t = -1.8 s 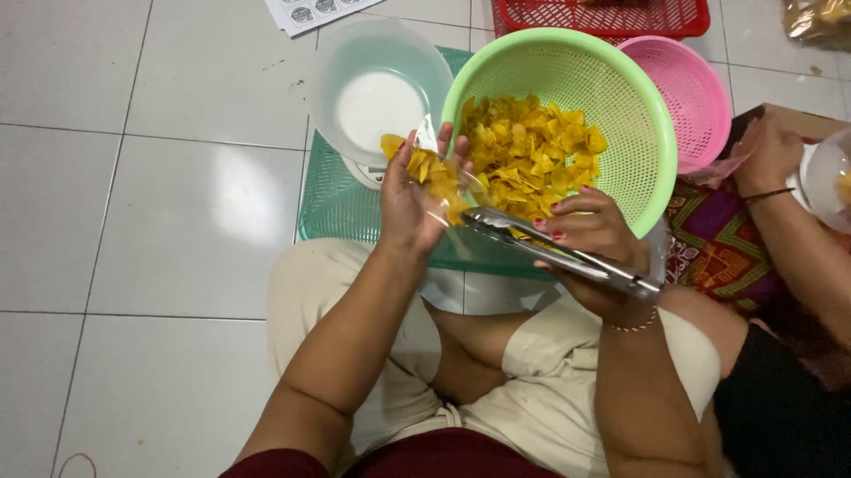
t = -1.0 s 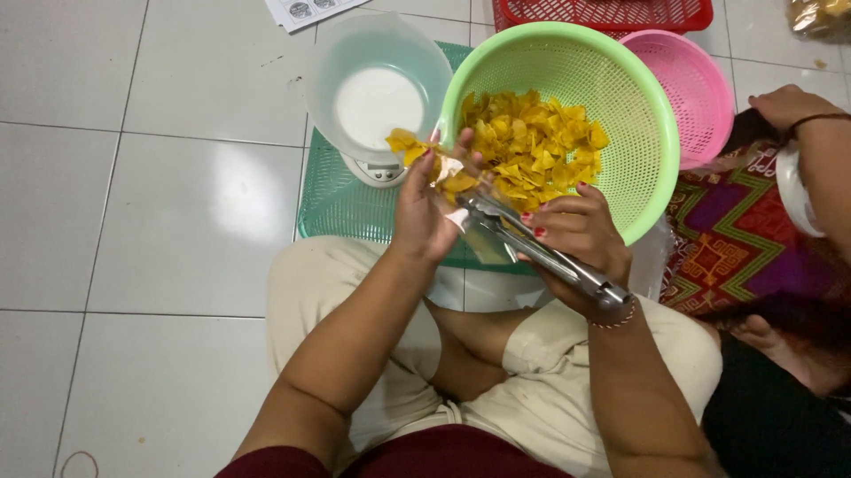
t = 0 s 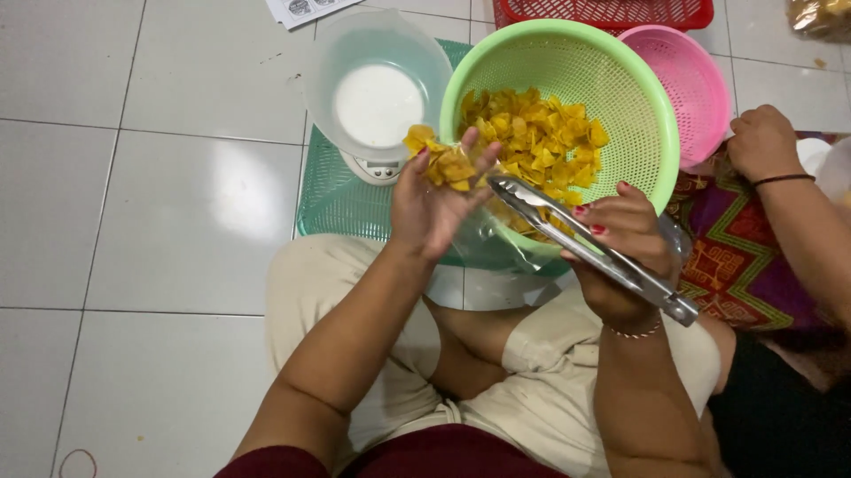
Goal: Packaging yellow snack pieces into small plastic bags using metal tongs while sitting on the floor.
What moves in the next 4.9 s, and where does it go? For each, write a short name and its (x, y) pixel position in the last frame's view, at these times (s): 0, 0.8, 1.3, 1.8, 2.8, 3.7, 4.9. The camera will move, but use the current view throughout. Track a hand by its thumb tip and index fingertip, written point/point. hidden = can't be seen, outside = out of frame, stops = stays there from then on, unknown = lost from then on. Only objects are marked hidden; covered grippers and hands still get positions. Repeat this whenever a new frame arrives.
metal tongs: (592, 247) (578, 193) (655, 187) (641, 173) (615, 184) (600, 187) (655, 170)
small clear plastic bag of yellow chips: (468, 189) (443, 189) (440, 190) (440, 191) (444, 193) stops
left hand: (423, 149)/(440, 146) (394, 148)/(403, 131) (392, 150)/(406, 128) (394, 149)/(406, 127) (397, 154)/(399, 150) stops
right hand: (555, 245)/(589, 238) (548, 221)/(570, 173) (629, 203)/(653, 173) (618, 178)/(641, 163) (590, 199)/(620, 170) (563, 212)/(617, 163) (628, 181)/(653, 160)

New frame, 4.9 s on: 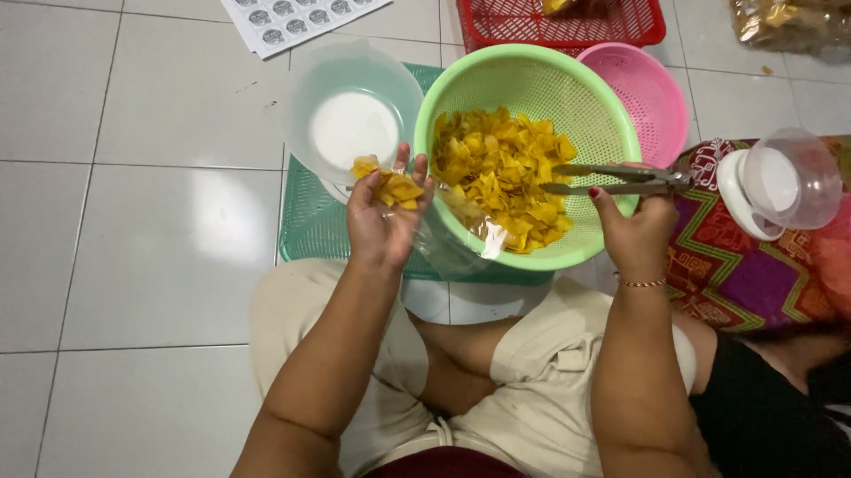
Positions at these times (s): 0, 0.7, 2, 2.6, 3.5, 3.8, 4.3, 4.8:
metal tongs: (618, 179) (565, 189) (617, 173) (581, 168) (569, 169) (621, 170) (613, 229) (573, 258)
left hand: (376, 172)/(377, 167) (372, 169)/(376, 163) (372, 166)/(375, 161) (374, 167)/(376, 161) (376, 168)/(376, 163) (373, 167)/(376, 162) (371, 164)/(394, 139) (369, 160)/(381, 158)
right hand: (594, 191)/(616, 170) (533, 208)/(575, 175) (595, 184)/(620, 165) (563, 175)/(583, 161) (550, 178)/(571, 164) (603, 177)/(622, 167) (618, 257)/(635, 213) (539, 273)/(572, 255)

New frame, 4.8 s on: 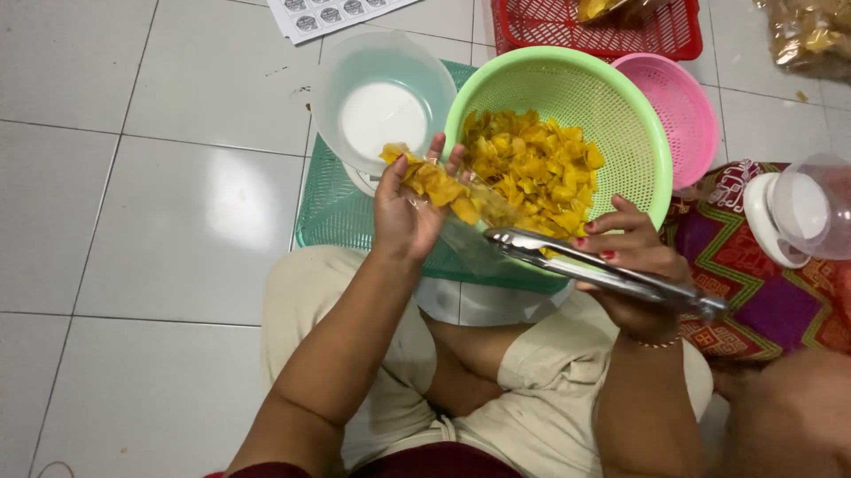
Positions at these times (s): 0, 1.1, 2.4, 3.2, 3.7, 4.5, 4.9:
metal tongs: (605, 272) (528, 261) (592, 267) (589, 232) (512, 83) (486, 243) (476, 241)
small clear plastic bag of yellow chips: (449, 202) (445, 191) (441, 174) (437, 150) (420, 103) (409, 146) (409, 146)
left hand: (400, 157)/(412, 156) (451, 180)/(454, 153) (432, 163)/(422, 157) (391, 141)/(412, 128) (374, 138)/(396, 137) (422, 219)/(388, 186) (410, 221)/(406, 210)
right hand: (567, 284)/(604, 268) (510, 267)/(531, 254) (563, 279)/(610, 268) (556, 222)/(592, 215) (469, 88)/(500, 66) (451, 243)/(490, 228) (446, 230)/(478, 224)

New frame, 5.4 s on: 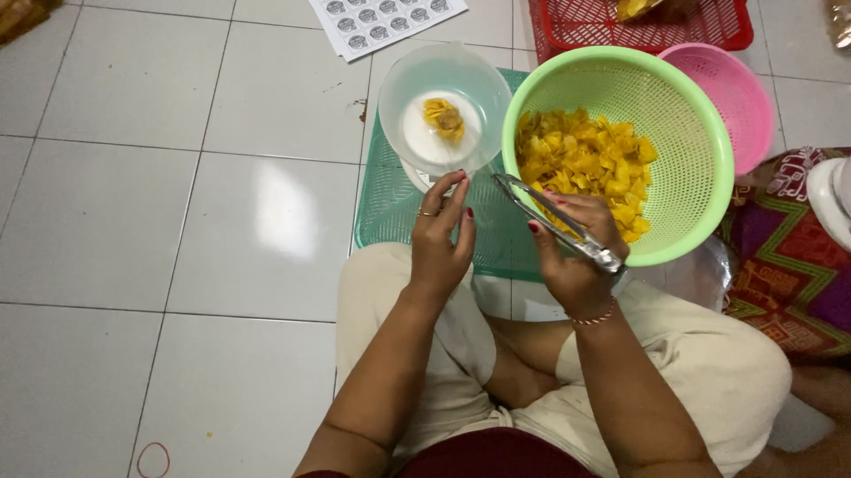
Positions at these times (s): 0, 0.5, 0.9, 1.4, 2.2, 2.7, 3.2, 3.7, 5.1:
metal tongs: (560, 223) (707, 217) (666, 208) (697, 206) (688, 207) (753, 203) (598, 247) (568, 271) (741, 194)
pinch of yellow chips: hidden hidden hidden hidden hidden (622, 194) (489, 203) (456, 154) (456, 154)
left hand: (466, 209)/(468, 173) (466, 222)/(474, 187) (471, 220)/(474, 181) (466, 217)/(470, 183) (463, 219)/(469, 183) (463, 215)/(467, 183) (461, 210)/(467, 178) (465, 212)/(466, 178) (466, 211)/(469, 195)
right hand: (525, 216)/(557, 205) (680, 239)/(720, 197) (653, 223)/(667, 202) (672, 216)/(695, 197) (683, 224)/(689, 201) (721, 212)/(760, 191) (575, 255)/(606, 237) (532, 279)/(572, 259) (724, 204)/(744, 189)

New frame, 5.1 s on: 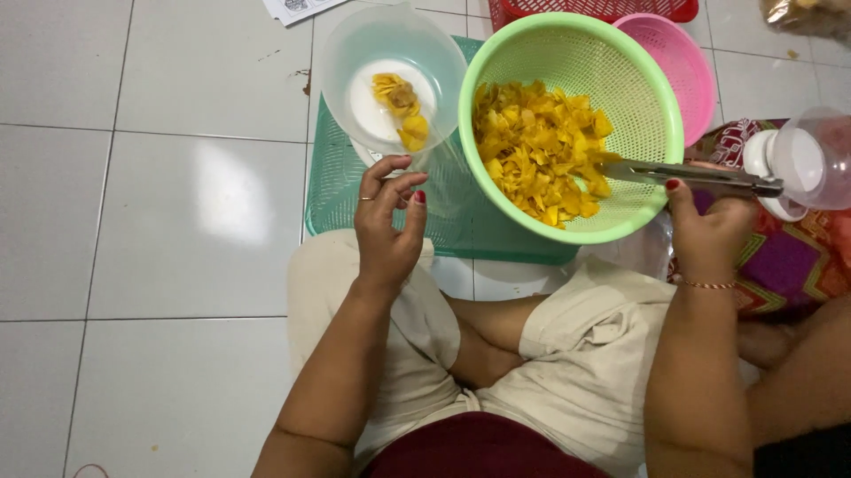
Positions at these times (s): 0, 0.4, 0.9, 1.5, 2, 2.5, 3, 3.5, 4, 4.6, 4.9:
metal tongs: (689, 175) (645, 193) (519, 227) (528, 232) (468, 214) (607, 217) (563, 106) (548, 116) (621, 133) (643, 155) (552, 190)
pinch of yellow chips: (594, 165) (515, 176) (433, 180) (437, 182) (421, 149) (418, 143) hidden hidden hidden hidden hidden
pinch of yellow chips: hidden hidden hidden hidden hidden hidden hidden hidden (524, 139) (523, 146) (442, 183)
left hand: (424, 195)/(427, 177) (425, 201)/(420, 175) (419, 195)/(420, 172) (413, 192)/(416, 168) (414, 198)/(423, 175) (412, 202)/(415, 179) (406, 190)/(419, 177) (408, 190)/(419, 179) (408, 196)/(414, 180) (425, 199)/(415, 178) (421, 198)/(405, 196)
right hand: (673, 186)/(691, 170) (641, 208)/(660, 178) (493, 238)/(521, 215) (500, 239)/(525, 221) (443, 213)/(462, 198) (582, 219)/(627, 194) (547, 118)/(571, 96) (542, 127)/(555, 110) (610, 140)/(624, 126) (642, 165)/(660, 143) (543, 205)/(562, 178)

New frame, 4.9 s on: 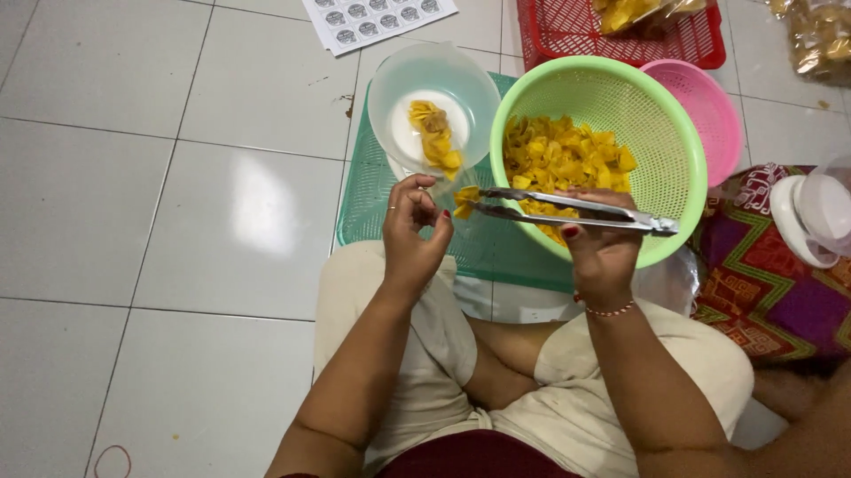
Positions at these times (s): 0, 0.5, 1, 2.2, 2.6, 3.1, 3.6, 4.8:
metal tongs: (572, 211) (533, 244) (519, 246) (529, 248) (526, 251) (532, 231) (594, 69) hidden
small clear plastic bag of yellow chips: (440, 150) (440, 150) (440, 150) (440, 150) (440, 150) (439, 152) (471, 85) hidden
pinch of yellow chips: (467, 200) (460, 205) (465, 198) (450, 187) (449, 195) hidden hidden hidden
left hand: (447, 213)/(432, 210) (439, 212)/(429, 209) (437, 213)/(431, 209) (433, 215)/(436, 201) (434, 214)/(435, 199) (430, 206)/(426, 199) (428, 210)/(425, 197) (408, 205)/(407, 193)
right hand: (563, 225)/(582, 200) (511, 252)/(535, 235) (502, 258)/(524, 239) (512, 254)/(526, 238) (501, 271)/(532, 230) (509, 235)/(528, 221) (552, 68)/(587, 44) unknown

